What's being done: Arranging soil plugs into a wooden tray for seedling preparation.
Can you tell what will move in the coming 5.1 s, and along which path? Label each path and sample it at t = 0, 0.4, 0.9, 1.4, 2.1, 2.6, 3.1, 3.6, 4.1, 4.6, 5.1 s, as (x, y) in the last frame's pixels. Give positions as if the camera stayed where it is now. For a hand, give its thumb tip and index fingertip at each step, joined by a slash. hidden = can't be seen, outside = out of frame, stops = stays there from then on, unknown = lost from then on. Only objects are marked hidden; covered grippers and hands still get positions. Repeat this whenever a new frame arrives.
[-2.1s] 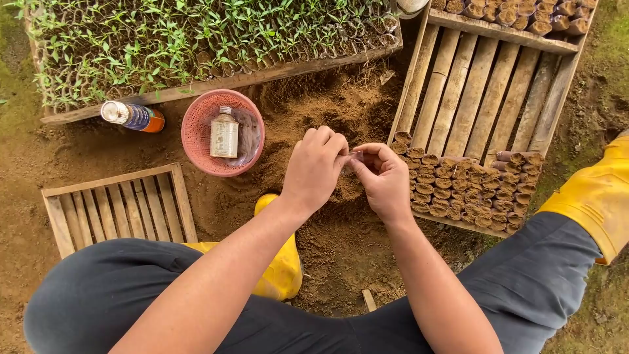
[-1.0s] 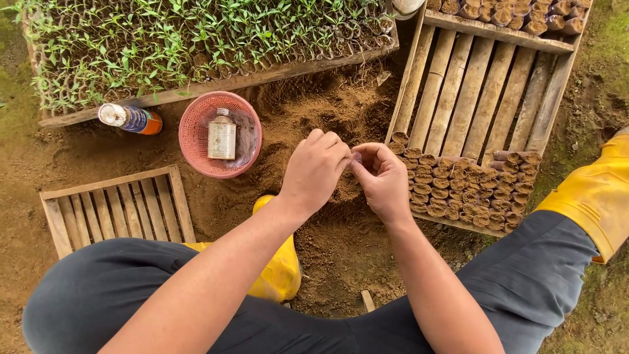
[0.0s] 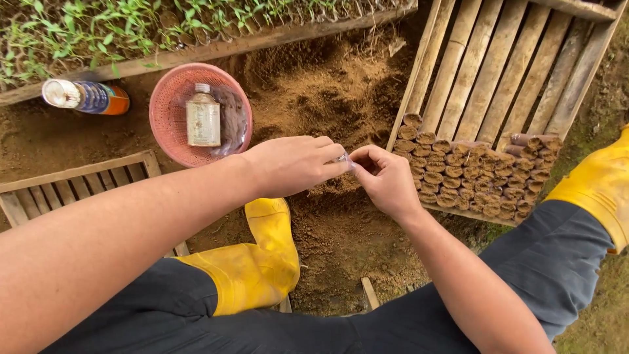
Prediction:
small clear plastic seedling bag: (344, 159) (341, 197) (335, 183) (330, 198) (365, 211) (352, 159) (335, 183) (345, 157) (350, 156) (346, 146) (331, 145)
low wooden stool: (370, 297) (370, 297) (340, 324) (338, 302) (350, 300) (342, 305) (358, 304) stops
left hand: (320, 169)/(340, 166) (305, 201)/(337, 202) (301, 182)/(333, 187) (298, 199)/(327, 201) (340, 241)/(358, 215) (330, 183)/(347, 160) (314, 216)/(332, 188) (325, 190)/(345, 162) (336, 167)/(352, 161) (342, 156)/(343, 158) (320, 156)/(327, 163)
right hand: (348, 168)/(346, 162) (353, 242)/(361, 246) (367, 289)/(372, 296) (357, 268)/(363, 271) (345, 261)/(351, 248) (350, 255)/(354, 254) (349, 246)/(359, 240) (352, 171)/(356, 143) (352, 157)/(352, 154) (343, 155)/(344, 152) (333, 151)/(336, 152)

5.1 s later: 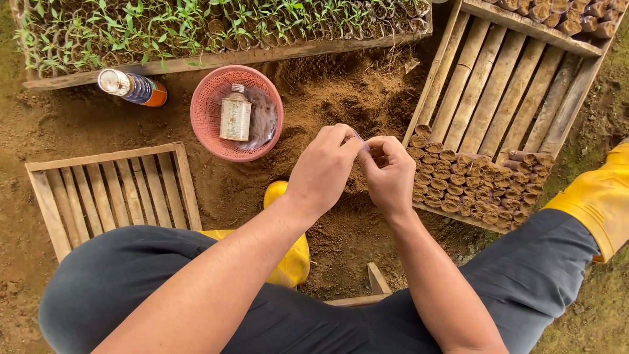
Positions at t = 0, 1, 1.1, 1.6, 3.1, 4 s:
small clear plastic seedling bag: (361, 142) (319, 139) (318, 145) (315, 136) (350, 158) hidden
left hand: (352, 150)/(357, 157) (320, 174)/(326, 147) (318, 181)/(323, 153) (318, 170)/(324, 146) (337, 176)/(344, 166) (350, 180)/(357, 170)
right hand: (361, 148)/(364, 149) (312, 117)/(307, 113) (292, 111)/(286, 111) (329, 144)/(326, 129) (354, 166)/(349, 161) (361, 158)/(347, 140)

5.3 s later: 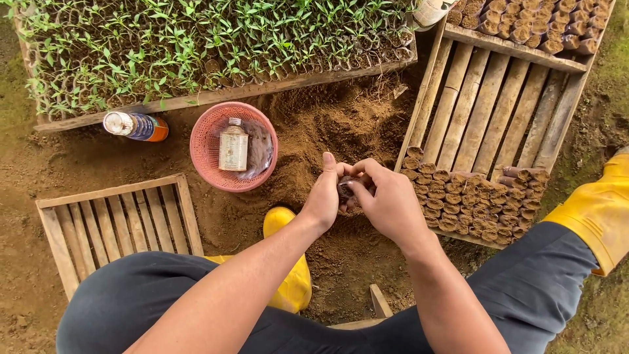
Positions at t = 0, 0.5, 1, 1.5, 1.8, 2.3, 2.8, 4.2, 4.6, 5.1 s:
small clear plastic seedling bag: (347, 188) (353, 185) (347, 181) (356, 182) (357, 185) (361, 193) (362, 196) (350, 180) (347, 182) (346, 186)
left hand: (326, 153)/(362, 180) (337, 155)/(367, 187) (320, 150)/(362, 170) (341, 158)/(371, 176) (344, 156)/(378, 182) (395, 217)/(377, 185) (372, 215)/(371, 192) (365, 192)/(366, 175) (363, 199)/(364, 174) (354, 206)/(359, 177)
right hand: (350, 188)/(346, 178) (351, 195)/(357, 185) (352, 197)/(349, 186) (350, 188)/(357, 172) (356, 191)/(365, 183) (362, 193)/(368, 190) (361, 197)/(372, 194) (330, 194)/(324, 193) (342, 189)/(344, 189) (373, 190)/(362, 183)

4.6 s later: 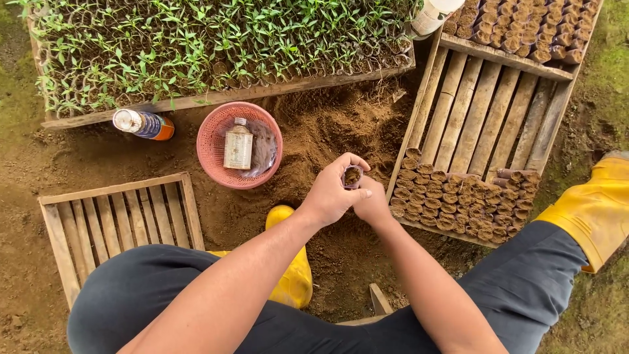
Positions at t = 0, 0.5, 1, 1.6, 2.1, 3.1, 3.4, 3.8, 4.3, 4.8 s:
small clear plastic seedling bag: (352, 177) (350, 182) (356, 189) (362, 197) (362, 199) (360, 198) (360, 193) (360, 192) (356, 187) (357, 192)
left hand: (367, 193)/(368, 170) (357, 201)/(362, 174) (365, 206)/(370, 182) (373, 210)/(378, 191) (374, 209)/(378, 198) (371, 213)/(374, 195) (372, 206)/(375, 188) (373, 205)/(379, 185) (365, 204)/(373, 178) (365, 205)/(373, 183)
right hand: (344, 189)/(345, 189) (377, 184)/(367, 177) (368, 185)/(365, 176) (362, 200)/(373, 194) (367, 200)/(375, 194) (365, 197)/(371, 192) (386, 166)/(384, 170) (356, 199)/(352, 189) (365, 189)/(357, 181) (374, 194)/(356, 184)

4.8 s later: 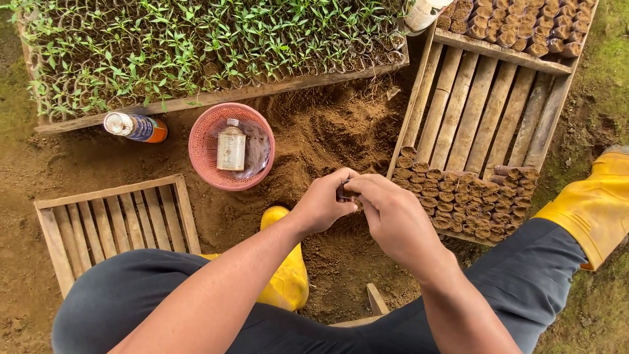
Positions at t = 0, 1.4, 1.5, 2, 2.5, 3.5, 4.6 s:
left hand: (356, 205)/(364, 183) (371, 218)/(371, 193) (373, 216)/(373, 192) (373, 216)/(372, 201) (367, 213)/(366, 202) (358, 205)/(367, 194) (357, 205)/(364, 182)
right hand: (363, 195)/(345, 185) (357, 200)/(362, 189) (358, 198)/(359, 186) (355, 203)/(365, 191) (355, 204)/(366, 189) (354, 199)/(363, 190) (356, 192)/(346, 185)

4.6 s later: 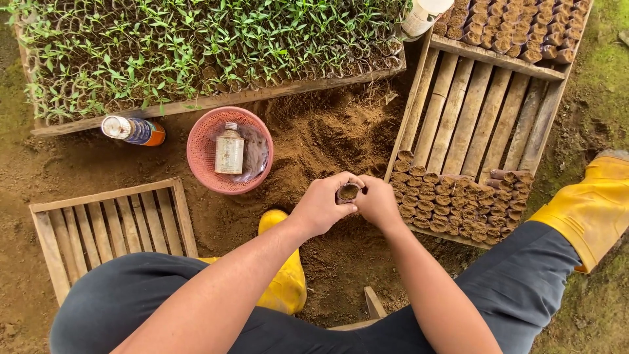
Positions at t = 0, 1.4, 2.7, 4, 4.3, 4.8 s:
left hand: (355, 208)/(362, 185) (358, 206)/(364, 187) (368, 204)/(369, 185) (364, 201)/(367, 187) stops
right hand: (355, 195)/(345, 188) (349, 195)/(350, 172) (351, 194)/(360, 162) (348, 193)/(353, 163) (376, 178)/(368, 175) (339, 204)/(335, 191)

